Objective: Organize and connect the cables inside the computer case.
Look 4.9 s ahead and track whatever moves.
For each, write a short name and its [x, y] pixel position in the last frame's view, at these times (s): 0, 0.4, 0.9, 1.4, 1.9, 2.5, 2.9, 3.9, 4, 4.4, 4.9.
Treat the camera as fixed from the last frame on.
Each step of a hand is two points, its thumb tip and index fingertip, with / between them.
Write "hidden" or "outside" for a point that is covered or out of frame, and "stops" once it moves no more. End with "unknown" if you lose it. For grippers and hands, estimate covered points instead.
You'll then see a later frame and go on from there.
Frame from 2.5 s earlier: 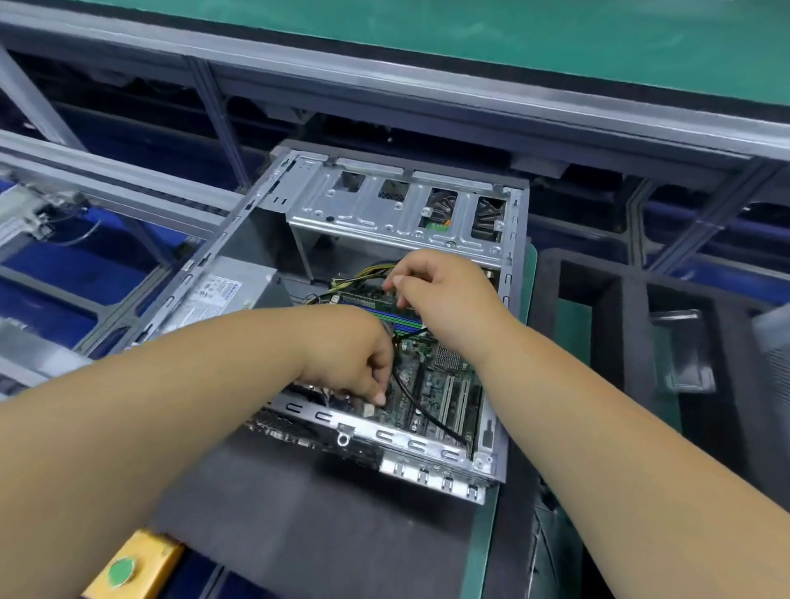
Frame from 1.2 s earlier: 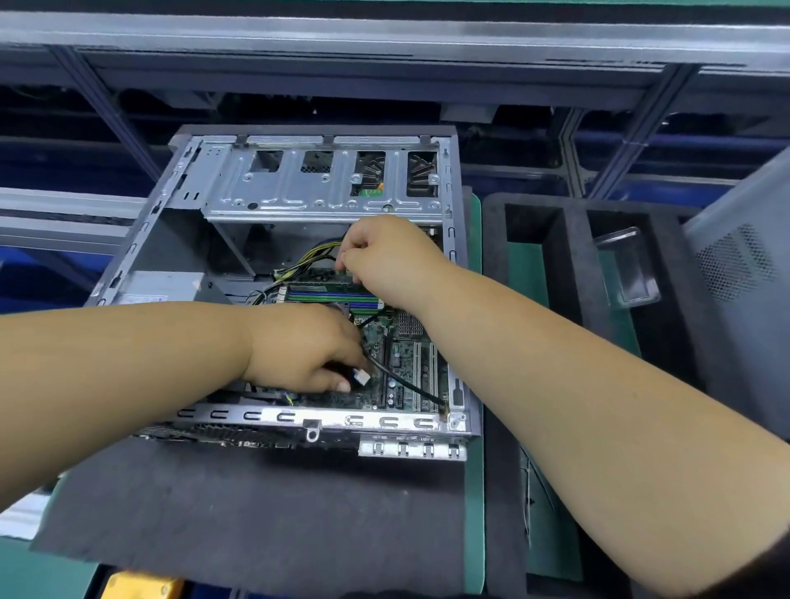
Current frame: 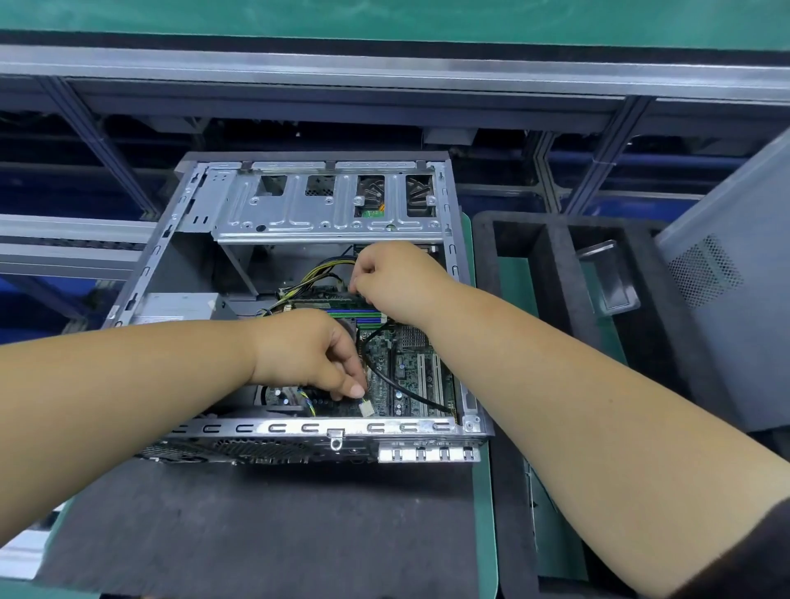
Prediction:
thin fan cable with white connector: [367, 406] [348, 406] [360, 393] hidden hidden hidden hidden [341, 407] [341, 407] hidden hidden
black multi-wire drive power cable: hidden hidden hidden hidden hidden hidden hidden hidden [531, 424] [531, 424] [531, 406]
left hand: [363, 396]/[367, 390] [356, 407]/[349, 390] [372, 396]/[362, 383] [381, 414]/[376, 395] [382, 414]/[376, 392] [380, 414]/[379, 394] [384, 416]/[380, 392] [342, 294]/[345, 302] [348, 279]/[355, 289] [378, 296]/[389, 300] [413, 303]/[418, 308]
right hand: [369, 278]/[358, 292] [352, 330]/[357, 323] [388, 312]/[377, 304] [397, 308]/[392, 314] [392, 309]/[388, 315] [384, 313]/[386, 316] [383, 311]/[385, 316] [394, 223]/[393, 244] [458, 218]/[448, 241] [531, 328]/[522, 327] [520, 352]/[514, 353]

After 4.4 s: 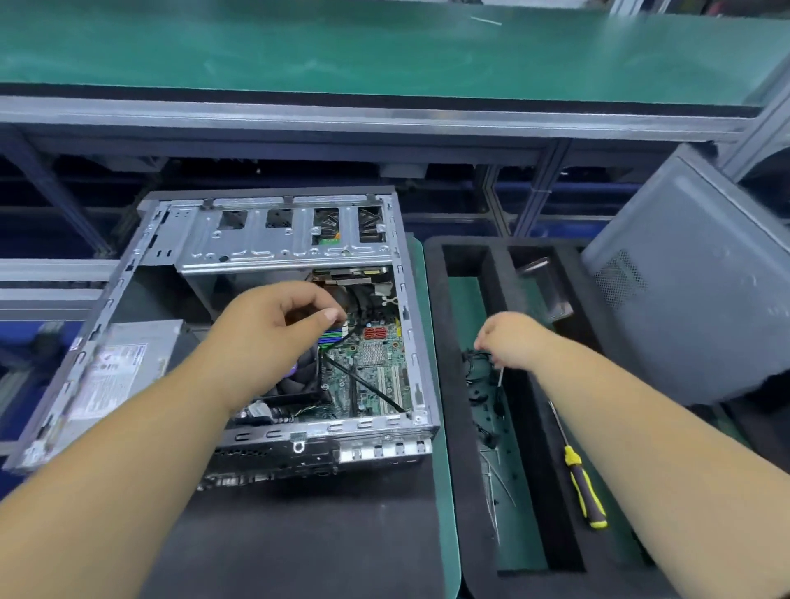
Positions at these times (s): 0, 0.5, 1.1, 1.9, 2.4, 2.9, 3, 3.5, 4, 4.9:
black data cable with white label: [478, 377] [476, 376] [546, 339] [570, 333] [574, 332] [567, 356] [543, 348] [506, 301] [428, 278] [283, 338]
black multi-wire drive power cable: [483, 420] [484, 407] [530, 344] [560, 362] [576, 366] [536, 379] [518, 370] [485, 395] [485, 395] hidden
left hand: [333, 309]/[343, 312] [363, 313]/[369, 318] [471, 313]/[488, 319] [523, 316]/[490, 325] [553, 326]/[518, 315] [532, 337]/[531, 341] [512, 319]/[511, 328] [471, 276]/[493, 289] [409, 279]/[424, 292] [280, 299]/[281, 306]
right hand: [477, 335]/[471, 335] [473, 359]/[468, 361] [543, 290]/[531, 275] [574, 268]/[541, 255] [603, 282]/[572, 263] [578, 322]/[550, 302] [566, 321]/[538, 302] [519, 348]/[508, 329] [432, 297]/[402, 236] [329, 283]/[304, 295]

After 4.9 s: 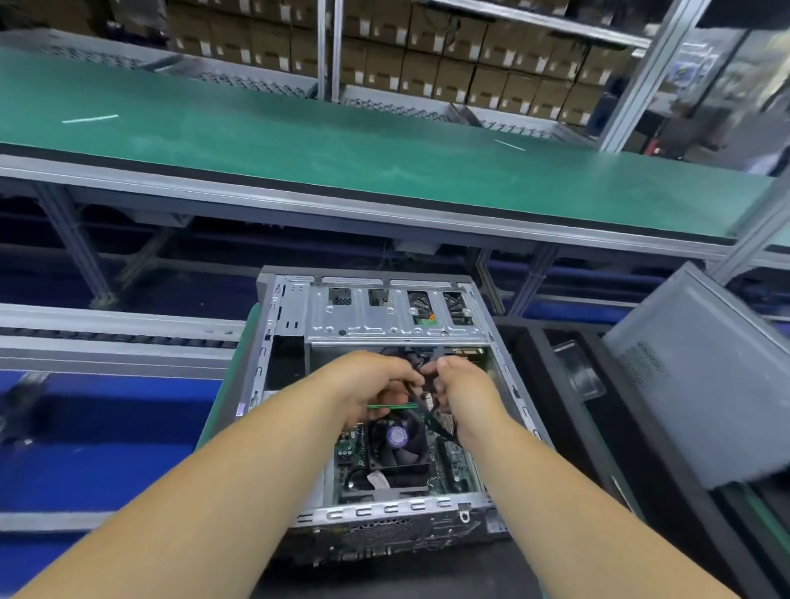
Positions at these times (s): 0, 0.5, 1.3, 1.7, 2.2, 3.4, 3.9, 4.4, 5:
black data cable with white label: [431, 414] [447, 421] [448, 423] [447, 422] [448, 425] [462, 423] [460, 429] [458, 428] [451, 429]
left hand: [419, 377]/[421, 384] [430, 375]/[428, 396] [426, 378]/[423, 393] [427, 378]/[422, 393] [425, 380]/[424, 396] [384, 390]/[400, 401] [407, 393]/[411, 403] [422, 388]/[425, 405] [421, 387]/[424, 402]
right hand: [441, 362]/[423, 373] [464, 365]/[444, 375] [465, 364]/[453, 375] [461, 367]/[450, 376] [463, 367]/[452, 377] [458, 359]/[443, 360] [458, 359]/[443, 366] [467, 361]/[446, 369] [463, 356]/[441, 363]

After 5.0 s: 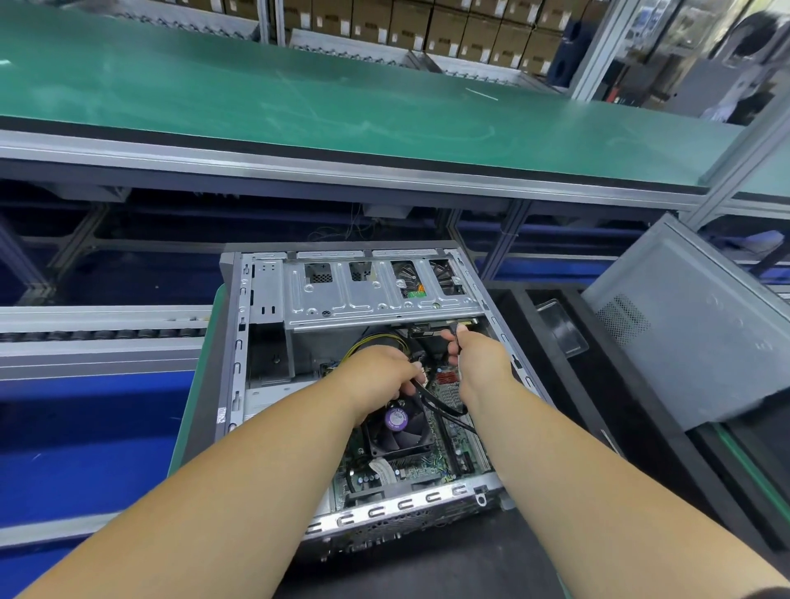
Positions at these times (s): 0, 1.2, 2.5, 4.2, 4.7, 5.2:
black data cable with white label: [452, 405] [434, 375] [458, 380] [446, 373] stops
left hand: [419, 366]/[423, 382] [421, 336]/[429, 338] [391, 360]/[393, 354] unknown
right hand: [457, 328]/[436, 337] [437, 339]/[426, 323] [490, 384]/[486, 375] [458, 371]/[467, 376] [463, 367]/[463, 376] [464, 367]/[464, 375]

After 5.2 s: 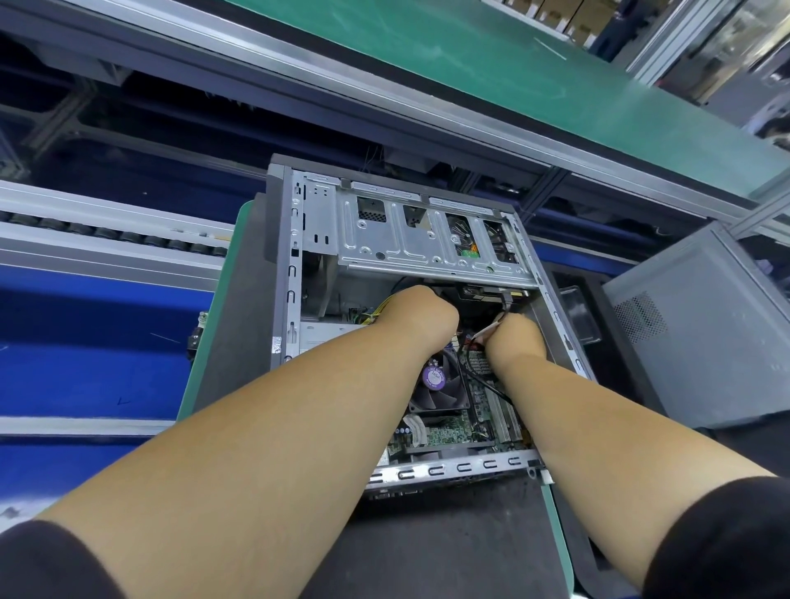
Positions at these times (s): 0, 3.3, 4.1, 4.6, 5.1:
left hand: [411, 329]/[428, 333] [445, 313]/[443, 320] [605, 330]/[631, 337] [635, 356]/[669, 360] [605, 357]/[636, 354]
right hand: [495, 338]/[498, 345] [484, 344]/[483, 345] [666, 336]/[637, 340] [580, 405]/[554, 375] [553, 402]/[544, 396]

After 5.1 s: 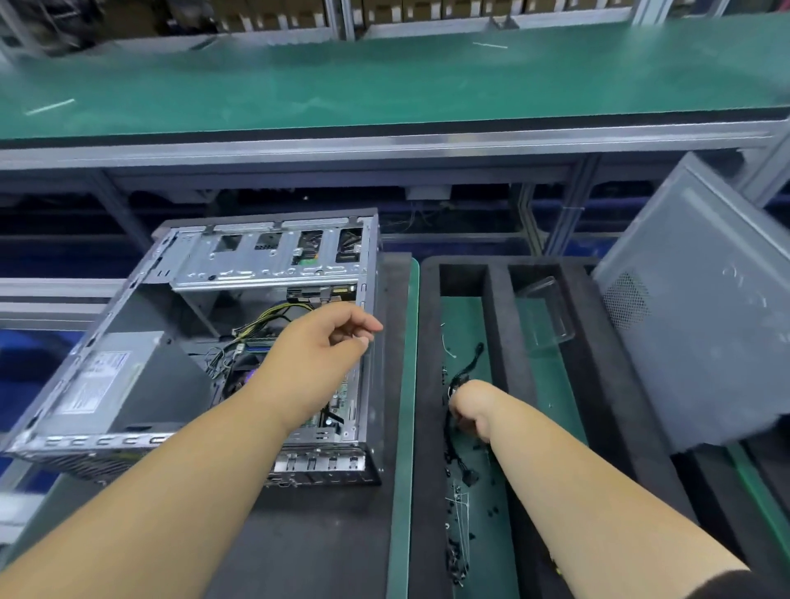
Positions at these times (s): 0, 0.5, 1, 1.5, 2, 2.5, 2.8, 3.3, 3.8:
black multi-wire drive power cable: [454, 410] [464, 353] [388, 297] [192, 357] [161, 330] [243, 346] [268, 337] [274, 337] [279, 324]
left hand: [361, 337]/[383, 329] [394, 329]/[409, 323] [318, 229]/[369, 282] [233, 274]/[284, 304] [217, 293]/[224, 301] [276, 342]/[271, 350] [279, 320]/[263, 341] [262, 314]/[262, 336] [264, 309]/[272, 323]
right hand: [464, 410]/[451, 403] [497, 342]/[470, 312] [420, 275]/[383, 242] [278, 342]/[235, 361] [201, 362]/[186, 384] [275, 309]/[271, 310] [322, 307]/[318, 311] [347, 308]/[326, 315] [343, 296]/[325, 301]

